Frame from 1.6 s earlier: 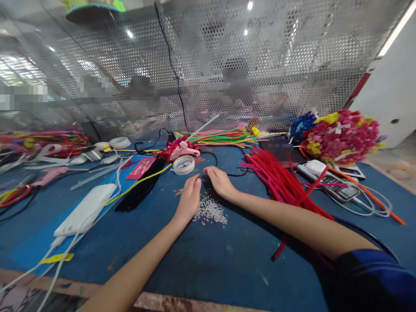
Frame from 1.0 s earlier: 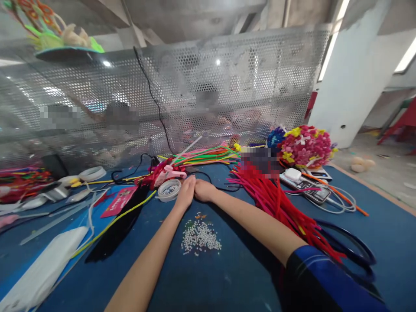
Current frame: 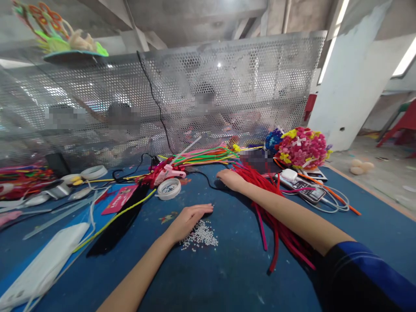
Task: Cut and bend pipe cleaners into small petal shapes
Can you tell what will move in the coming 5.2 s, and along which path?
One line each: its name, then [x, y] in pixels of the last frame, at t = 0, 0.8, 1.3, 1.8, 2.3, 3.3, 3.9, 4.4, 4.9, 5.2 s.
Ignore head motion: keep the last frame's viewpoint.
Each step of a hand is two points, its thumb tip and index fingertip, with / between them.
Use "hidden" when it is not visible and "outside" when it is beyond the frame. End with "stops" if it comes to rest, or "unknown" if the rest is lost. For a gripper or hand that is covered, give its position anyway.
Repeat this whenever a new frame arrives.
small white beads: [202, 237] [200, 234] [203, 233] [211, 239] [203, 231] [204, 276] [185, 229] stops
left hand: [204, 209]/[215, 211] [196, 201]/[208, 212] [208, 240]/[203, 211] [222, 238]/[221, 217] [211, 235]/[200, 214] [181, 216]/[181, 207] [151, 174]/[149, 172] [160, 182]/[156, 176] [158, 193]/[159, 186] [165, 212]/[160, 208]
right hand: [221, 179]/[217, 179] [218, 183]/[218, 184] [226, 185]/[227, 184] [228, 184]/[224, 184] [221, 185]/[220, 187] [187, 215]/[179, 217] [155, 169]/[152, 173] [166, 180]/[158, 175] outside/[149, 301] outside

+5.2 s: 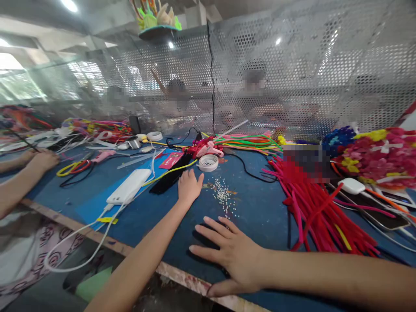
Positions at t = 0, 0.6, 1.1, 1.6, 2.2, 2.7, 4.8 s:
small white beads: [222, 195] [224, 209] [222, 197] [222, 197] [223, 201] [224, 207] [226, 210]
left hand: [202, 176]/[198, 172] [212, 186]/[212, 176] [216, 198]/[208, 183] [213, 182]/[211, 175] [213, 186]/[223, 185] [230, 210]/[216, 182] unknown
right hand: [211, 301]/[191, 252] [219, 179]/[214, 172] [222, 173]/[214, 172] [229, 171]/[223, 171] [233, 167]/[227, 172] [217, 188]/[212, 193] [219, 148]/[210, 150]

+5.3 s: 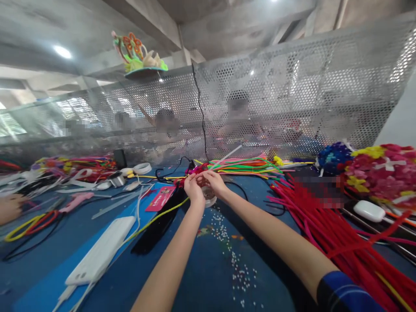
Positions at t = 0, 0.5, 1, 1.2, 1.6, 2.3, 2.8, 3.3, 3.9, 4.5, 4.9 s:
small white beads: [229, 250] [229, 250] [229, 250] [229, 250] [229, 250] [239, 266] [240, 263] [236, 255] [235, 254] [250, 265] [248, 263]
left hand: [196, 178]/[194, 175] [190, 173]/[193, 174] [189, 182]/[188, 180] [197, 207]/[200, 205] [213, 222]/[219, 214] [222, 222]/[225, 217] outside/[236, 237] [237, 250]/[223, 219] [237, 263]/[231, 231] [273, 290]/[257, 233] [287, 311]/[290, 269]
right hand: [202, 173]/[200, 177] [200, 174]/[199, 181] [212, 188]/[206, 185] [222, 198]/[215, 198] [225, 210]/[212, 211] [228, 232]/[216, 240] [254, 226]/[246, 228] [244, 230]/[233, 232] [252, 210]/[237, 214] [261, 208]/[253, 212] [268, 211]/[265, 216]

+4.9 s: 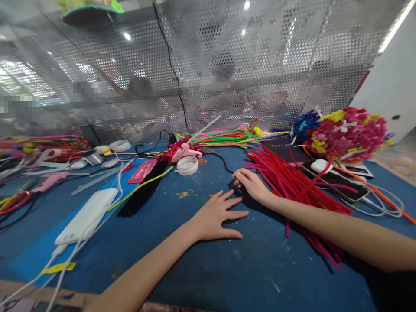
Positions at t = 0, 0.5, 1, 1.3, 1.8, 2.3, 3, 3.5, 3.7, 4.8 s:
small white beads: [219, 215] [217, 213] [220, 215] [221, 216] [224, 219] [220, 223] [202, 219] stops
left hand: [241, 240]/[249, 214] [222, 242]/[224, 217] [236, 215]/[243, 204] [227, 219]/[235, 218] [223, 223]/[233, 211] [211, 222]/[221, 217] [189, 157]/[191, 156] unknown
right hand: [235, 173]/[234, 179] [235, 176]/[234, 180] [236, 177]/[234, 182] [236, 177]/[235, 183] [235, 178]/[234, 184] [235, 179]/[235, 184] [232, 180]/[232, 185] stops

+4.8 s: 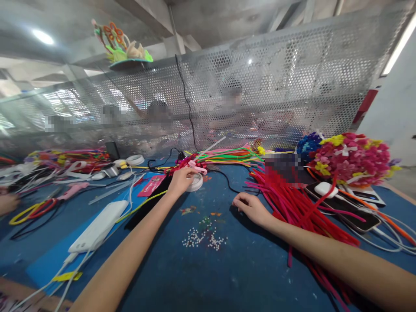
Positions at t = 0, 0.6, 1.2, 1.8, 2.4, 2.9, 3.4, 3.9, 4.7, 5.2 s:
small white beads: [203, 237] [203, 237] [209, 241] [214, 245] [213, 248] [198, 245] stops
left hand: [194, 179]/[200, 176] [201, 247]/[197, 211] [230, 241]/[238, 228] [224, 254]/[229, 225] [199, 249]/[215, 243] [199, 193]/[204, 192] [199, 173]/[197, 173] [197, 190]/[199, 190] [197, 201]/[197, 204] [190, 263]/[195, 217]

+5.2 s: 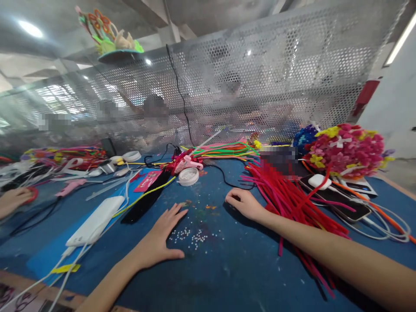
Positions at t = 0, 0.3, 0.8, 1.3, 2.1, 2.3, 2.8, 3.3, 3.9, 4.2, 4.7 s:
small white beads: [193, 237] [207, 235] [207, 234] [206, 222] [211, 225] [210, 226] [222, 220] hidden hidden hidden hidden
left hand: [184, 254]/[189, 211] [204, 218]/[208, 201] [205, 222]/[214, 202] [214, 232]/[209, 207] [208, 215]/[220, 201] [197, 242]/[193, 206] [230, 231]/[229, 201] [238, 243]/[242, 213] [231, 239]/[241, 231] [237, 237]/[247, 221] [224, 245]/[234, 241]
right hand: [227, 198]/[227, 203] [228, 198]/[227, 204] [228, 195]/[227, 201] [205, 210]/[203, 205] [237, 190]/[233, 196] [237, 189]/[233, 197] [237, 189]/[234, 198] [252, 172]/[249, 178] [298, 193]/[293, 197] [393, 229]/[384, 232] [368, 252]/[361, 252]

